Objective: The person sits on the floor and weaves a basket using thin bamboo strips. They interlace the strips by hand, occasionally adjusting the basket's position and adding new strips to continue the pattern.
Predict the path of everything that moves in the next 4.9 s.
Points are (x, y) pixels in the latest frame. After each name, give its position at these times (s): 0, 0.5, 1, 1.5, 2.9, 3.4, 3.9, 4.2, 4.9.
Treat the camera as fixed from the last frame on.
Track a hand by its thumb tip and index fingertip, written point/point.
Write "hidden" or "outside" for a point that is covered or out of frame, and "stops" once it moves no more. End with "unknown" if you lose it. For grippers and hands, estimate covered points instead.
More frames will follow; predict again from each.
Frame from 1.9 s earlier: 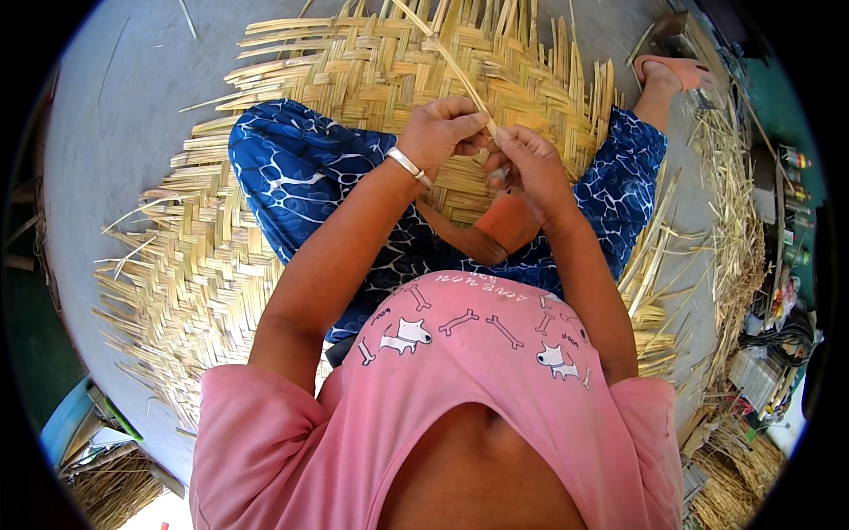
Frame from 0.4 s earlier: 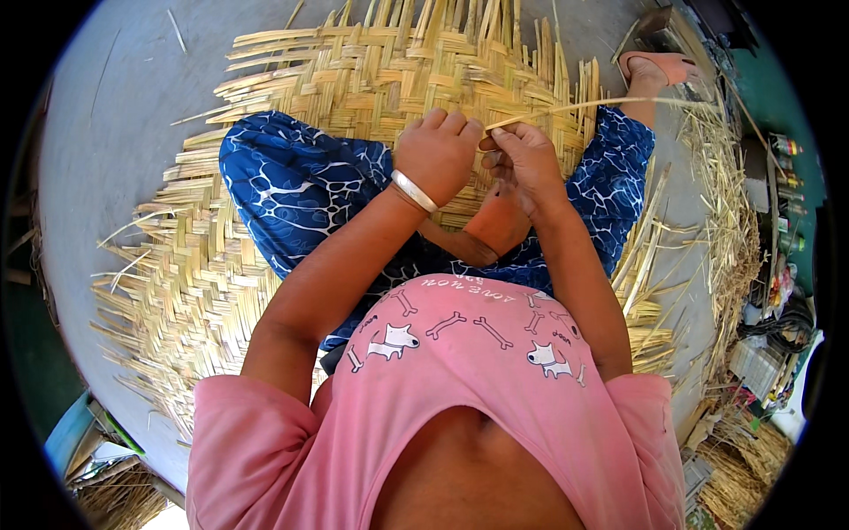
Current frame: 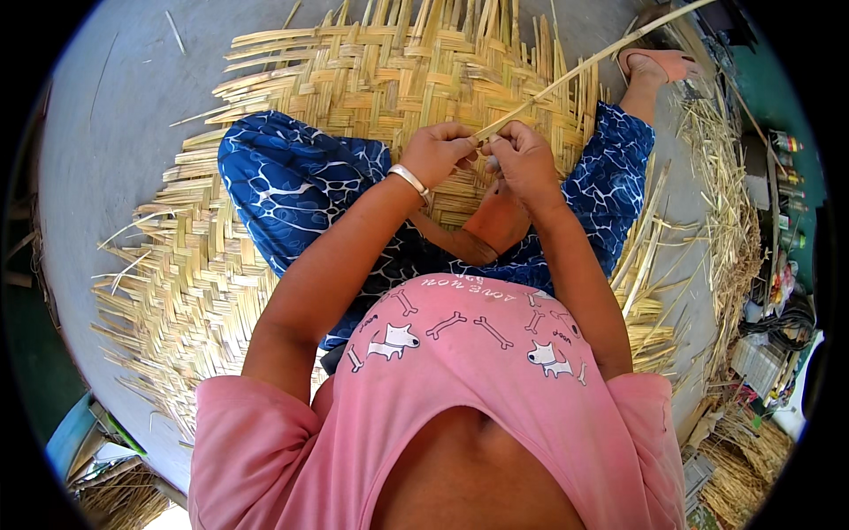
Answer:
tapered flat bamboo strip: (590, 61) (580, 66) (589, 54) (591, 59) (390, 56) (376, 80) (376, 88) (374, 90) (432, 83)
left hand: (472, 141)/(473, 138) (477, 143)/(478, 145) (480, 148)/(481, 150) (485, 155)/(486, 160) (427, 104)/(442, 110) (378, 82)/(397, 89) (350, 67)/(364, 66) (341, 66)/(354, 63) (332, 62)/(347, 69)
right hand: (492, 138)/(487, 139) (482, 136)/(485, 147) (492, 141)/(491, 147) (510, 134)/(499, 133) (470, 160)/(474, 161) (472, 185)/(478, 184) (482, 201)/(486, 204) (487, 202)/(492, 211) (518, 204)/(521, 210)

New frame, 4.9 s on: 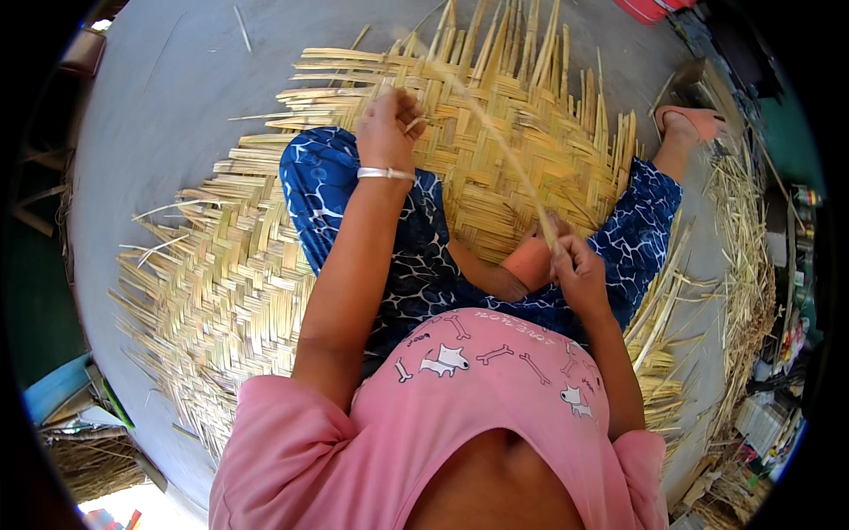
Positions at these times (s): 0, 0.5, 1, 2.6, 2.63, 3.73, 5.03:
tapered flat bamboo strip: (488, 126) (443, 147) (457, 140) (470, 141) (468, 141) hidden (533, 45)
left hand: (401, 92)/(414, 101) (505, 173)/(502, 194) (520, 195)/(519, 198) (458, 112)/(453, 113) (454, 110)/(448, 110) (339, 35)/(336, 43) (538, 34)/(535, 41)
right hand: (553, 248)/(554, 254) (527, 217)/(529, 215) (526, 227)/(525, 224) (550, 247)/(553, 260) (550, 247)/(553, 259) (583, 221)/(580, 219) (555, 92)/(553, 99)

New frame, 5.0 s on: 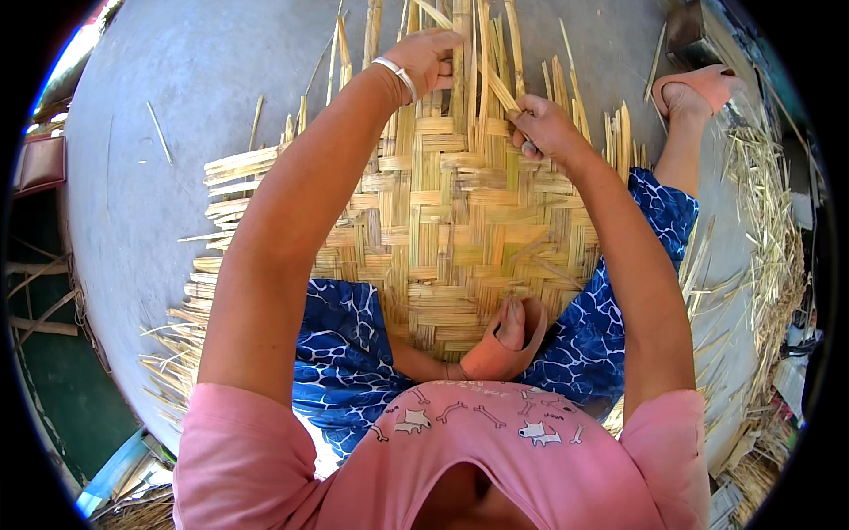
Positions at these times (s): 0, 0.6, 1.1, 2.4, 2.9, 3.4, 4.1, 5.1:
tapered flat bamboo strip: (467, 50) (345, 83) (380, 104) (371, 113) (371, 113) (367, 111) (374, 119) (341, 97)
left hand: (466, 36)/(468, 43) (408, 84)/(407, 86) (489, 141)/(487, 111) (495, 145)/(493, 114) (497, 145)/(492, 118) (499, 150)/(495, 122) (512, 147)/(499, 121) (329, 91)/(340, 96)
right hand: (511, 110)/(510, 119) (512, 116)/(514, 119) (513, 116)/(515, 118) (532, 80)/(528, 81) (530, 96)/(525, 86) (532, 103)/(527, 91) (537, 107)/(526, 94) (422, 110)/(428, 100)

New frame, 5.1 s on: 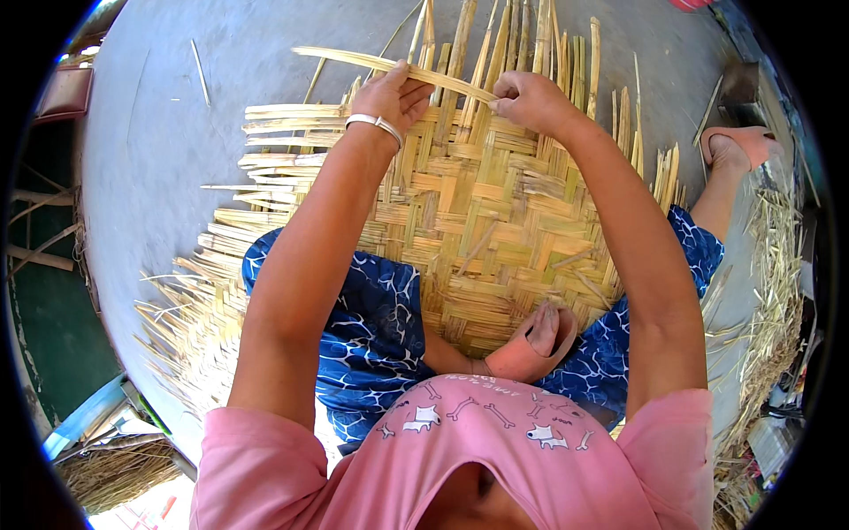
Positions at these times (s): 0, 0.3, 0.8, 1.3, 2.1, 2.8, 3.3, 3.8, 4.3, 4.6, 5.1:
tapered flat bamboo strip: (414, 73) (442, 59) (518, 41) (433, 63) (395, 82) (399, 72) (392, 99) (419, 95) (437, 94) hidden hidden
wide yellow bamboo strip: hidden hidden hidden hidden hidden hidden hidden hidden hidden (676, 385) (624, 403)
left hand: (405, 63)/(411, 72) (427, 41)/(441, 53) (494, 66)/(484, 62) (431, 44)/(429, 33) (375, 76)/(384, 70) (409, 75)/(413, 69) (375, 94)/(373, 87) (494, 151)/(485, 98) (501, 144)/(494, 109) (481, 143)/(475, 110) (559, 241)/(563, 215)
right hand: (493, 105)/(498, 97) (495, 104)/(506, 103) (508, 91)/(513, 100) (502, 103)/(501, 105) (420, 94)/(429, 87) (423, 93)/(429, 92) (444, 90)/(437, 84) (536, 150)/(558, 125) (526, 164)/(551, 135) (606, 311)/(629, 287) (616, 405)/(620, 405)

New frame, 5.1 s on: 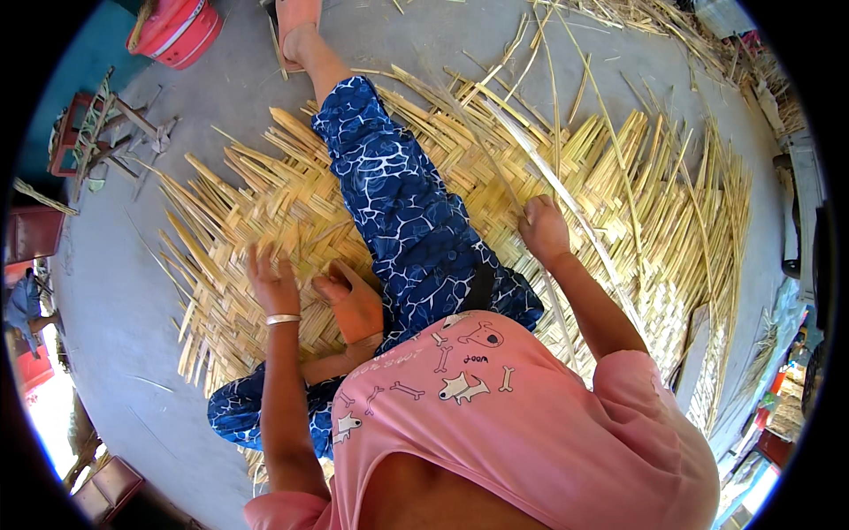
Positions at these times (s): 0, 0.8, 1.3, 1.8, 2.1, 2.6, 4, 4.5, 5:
wide yellow bamboo strip: (520, 209) (443, 195) (500, 207) (517, 182) (503, 182) (495, 225) (553, 276) stops
long pale bamboo strip: (565, 196) (565, 196) (598, 227) (564, 212) (557, 216) (582, 262) (582, 262) (582, 262) hidden
long thin bamboo strip: (621, 162) (621, 162) (621, 162) (621, 162) (621, 162) (630, 233) (675, 204) (626, 273) (612, 217)
left hand: (282, 254)/(270, 243) (427, 153)/(427, 146) (483, 155)/(474, 166) (531, 191)/(525, 201) (529, 200)/(528, 197) (499, 193)/(496, 194) (608, 177)/(616, 209) (571, 252)/(579, 240) (525, 213)/(515, 204)
right hand: (526, 217)/(531, 212) (542, 271)/(550, 275) (590, 237)/(598, 229) (570, 234)/(569, 239) (549, 243)/(553, 246) (630, 249)/(639, 249) (796, 217)/(794, 216) (705, 338)/(700, 337) (566, 252)/(562, 240)

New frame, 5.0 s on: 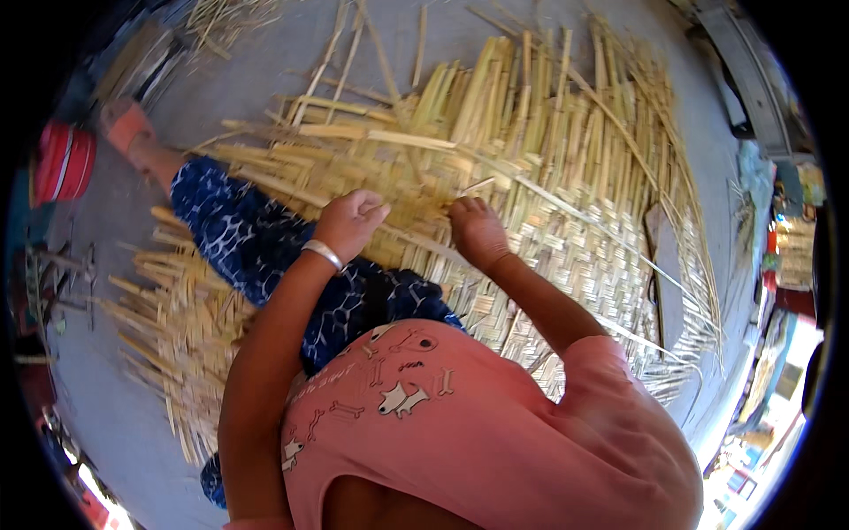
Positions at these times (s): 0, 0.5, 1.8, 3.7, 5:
wide yellow bamboo strip: (418, 240) (290, 198) (303, 181) (131, 355) (126, 316)
left hand: (384, 210)/(376, 203) (315, 195)/(319, 197) (298, 197)/(311, 201) (137, 374)/(142, 362) (131, 321)/(137, 314)
right hand: (460, 223)/(452, 212) (410, 235)/(405, 215) (391, 211)/(389, 208) (147, 304)/(147, 297) (149, 308)/(149, 304)

